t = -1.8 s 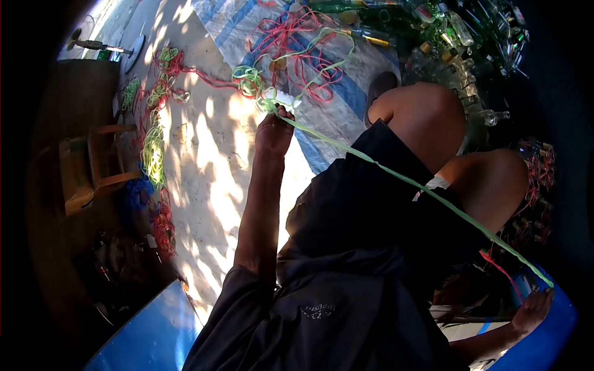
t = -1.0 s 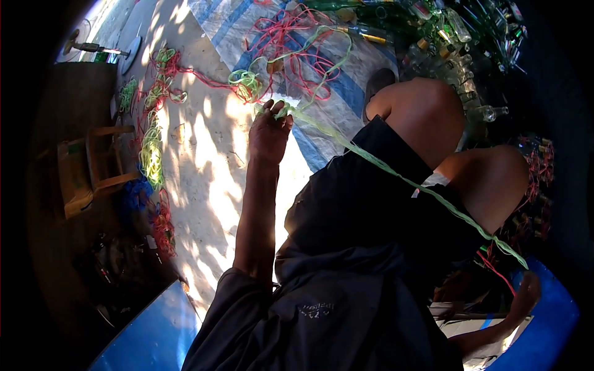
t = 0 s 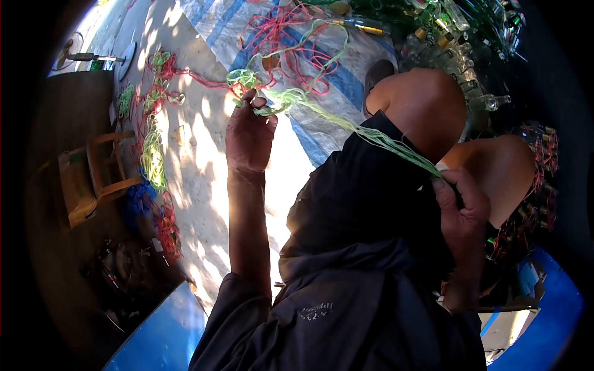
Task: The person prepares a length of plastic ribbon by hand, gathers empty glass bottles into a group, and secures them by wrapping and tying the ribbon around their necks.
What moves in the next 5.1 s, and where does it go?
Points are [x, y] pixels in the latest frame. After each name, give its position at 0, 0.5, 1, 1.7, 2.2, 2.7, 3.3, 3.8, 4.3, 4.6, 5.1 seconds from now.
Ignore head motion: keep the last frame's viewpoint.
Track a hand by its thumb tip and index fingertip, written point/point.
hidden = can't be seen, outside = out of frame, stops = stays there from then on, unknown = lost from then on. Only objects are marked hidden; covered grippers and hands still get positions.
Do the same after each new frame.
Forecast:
light green plastic ribbon: [353, 128] [385, 123] [395, 118] [421, 119] [443, 132] [452, 141] [466, 143] [470, 151] [436, 128] [415, 121] [402, 127]
left hand: [243, 104]/[253, 91] [221, 96]/[231, 83] [186, 106]/[193, 97] [313, 101]/[305, 73] [342, 113]/[345, 109] [344, 116]/[352, 101] [350, 118]/[352, 120] [333, 114]/[333, 120] [283, 82]/[285, 94] [255, 73]/[259, 84] [235, 79]/[243, 82]
right hand: [439, 182]/[439, 180] [509, 194]/[505, 192] [546, 210]/[549, 199] [554, 225]/[552, 216] [547, 227]/[545, 223] [558, 225]/[554, 216] [552, 207]/[553, 200] [554, 201]/[553, 194] [555, 219]/[558, 209] [559, 227]/[558, 219] [553, 238]/[550, 232]

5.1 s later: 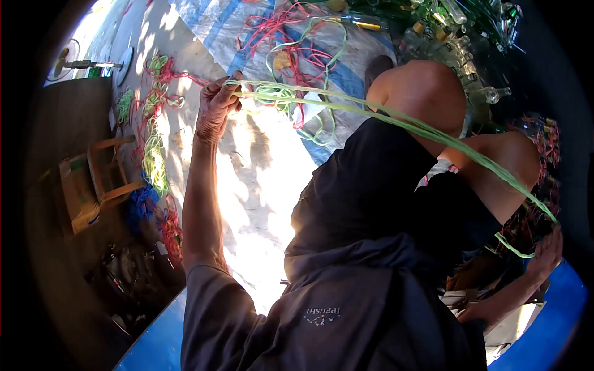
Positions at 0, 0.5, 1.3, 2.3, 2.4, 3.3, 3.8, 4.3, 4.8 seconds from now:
light green plastic ribbon: [404, 122] [436, 148] [447, 146] [505, 193] [500, 194] [481, 192] [471, 173] [523, 226] [516, 229]
left hand: [234, 80]/[242, 82] [239, 83]/[239, 95] [276, 23]/[275, 40] [390, 99]/[371, 100] [389, 99]/[374, 101] [410, 80]/[404, 81] [482, 91]/[471, 100] [521, 206]/[513, 202] [463, 216]/[447, 217]
right hand: [558, 230]/[555, 224] [543, 233]/[539, 231] [482, 187]/[480, 183] [541, 231]/[536, 231] [533, 232]/[531, 233] [509, 246]/[508, 245] [493, 242]/[491, 240] [525, 232]/[545, 213] [467, 229]/[474, 217]

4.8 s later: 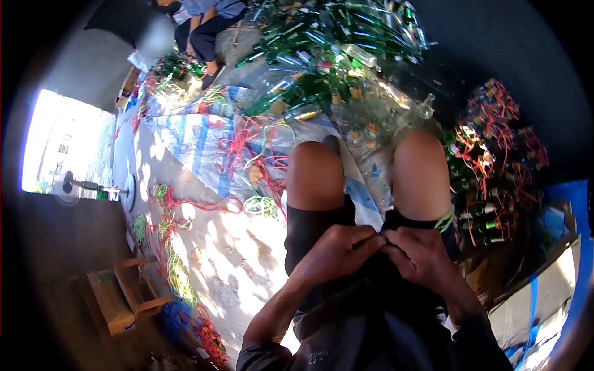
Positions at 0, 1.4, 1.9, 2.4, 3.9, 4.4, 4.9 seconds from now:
light green plastic ribbon: [444, 221] [384, 258] [419, 235] [423, 233] [422, 232] [447, 237] [391, 251]
left hand: [378, 242]/[369, 248] [347, 260]/[344, 262] [342, 228]/[339, 234] [345, 227]/[341, 232] [345, 228]/[340, 234] [364, 229]/[358, 236] [372, 250]/[366, 252]
right hand: [387, 249]/[386, 238] [412, 256]/[410, 246] unknown

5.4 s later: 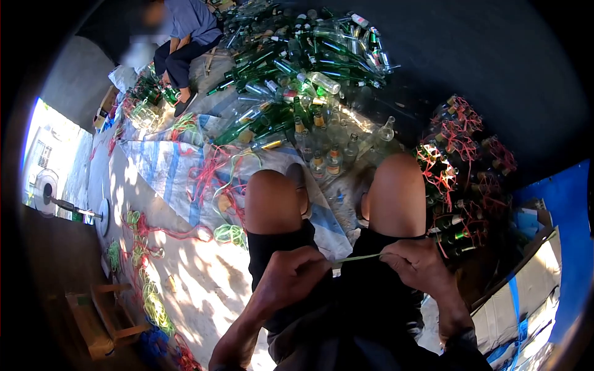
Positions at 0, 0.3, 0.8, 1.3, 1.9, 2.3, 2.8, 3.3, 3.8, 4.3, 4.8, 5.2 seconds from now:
light green plastic ribbon: [360, 258] [380, 246] [396, 246] [427, 245] [377, 251] [391, 244] [411, 228] [386, 205] [356, 187] [353, 181] [332, 156] [335, 157]
left hand: [326, 266]/[323, 266] [328, 258]/[326, 259] [336, 248]/[334, 250] [359, 258]/[357, 257] [356, 254]/[354, 254] [365, 247]/[362, 247] [386, 226]/[382, 229] [349, 194]/[347, 195] [306, 182]/[304, 184] [300, 181]/[298, 184] [282, 155]/[281, 159] [286, 158]/[286, 161]
right hand: [386, 256]/[387, 254] [425, 239]/[423, 240] [439, 242]/[443, 228] [369, 265]/[370, 257] [393, 257]/[393, 255] [410, 248]/[410, 246] [431, 235]/[431, 233] [420, 219]/[420, 218] [405, 196]/[405, 196] [403, 183]/[403, 183] [391, 160]/[391, 160] [394, 159]/[394, 159]

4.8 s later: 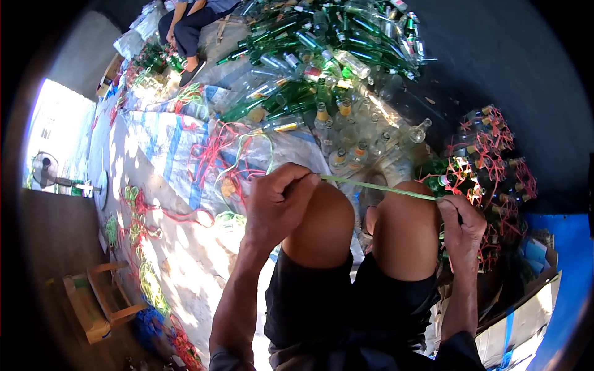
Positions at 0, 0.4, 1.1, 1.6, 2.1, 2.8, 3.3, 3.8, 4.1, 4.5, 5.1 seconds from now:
light green plastic ribbon: [379, 187] [377, 182] [362, 169] [355, 143] [346, 98] [339, 109] [388, 170] [389, 176] stops
left hand: [312, 178]/[310, 182] [316, 178]/[314, 180] [307, 163]/[304, 166] [304, 134]/[302, 138] [301, 98]/[300, 104] [303, 116]/[303, 122] [305, 129]/[305, 135] [307, 138]/[306, 142] [309, 140]/[308, 145] [312, 145]/[312, 151] [319, 154]/[318, 161]
right hand: [444, 200]/[443, 200] [443, 194]/[442, 191] [419, 184]/[418, 189] [414, 156]/[413, 158] [393, 102]/[394, 105] [371, 103]/[371, 105] [369, 114]/[371, 118] [370, 122]/[374, 126] [370, 125]/[371, 130] [376, 137]/[373, 131] [380, 149]/[379, 149]

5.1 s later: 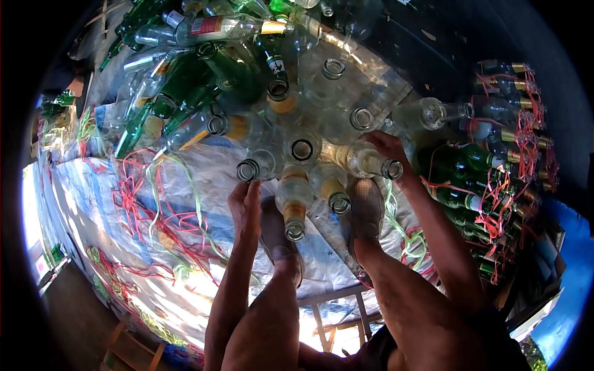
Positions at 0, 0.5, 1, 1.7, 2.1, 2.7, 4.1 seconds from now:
light green plastic ribbon: [392, 209] [392, 221] [406, 251] [371, 187] [373, 192] [379, 188] [373, 160]
left hand: [257, 180]/[260, 190] [278, 202]/[282, 200] [304, 215]/[304, 223] [353, 216]/[353, 221] [360, 211]/[359, 216] [358, 212]/[362, 218] [331, 193]/[340, 193]
right hand: [365, 144]/[362, 140] [374, 152]/[370, 154] [374, 168]/[373, 179] [366, 202]/[361, 208] [363, 221]/[358, 218] [372, 210]/[373, 211] [380, 195]/[380, 195]

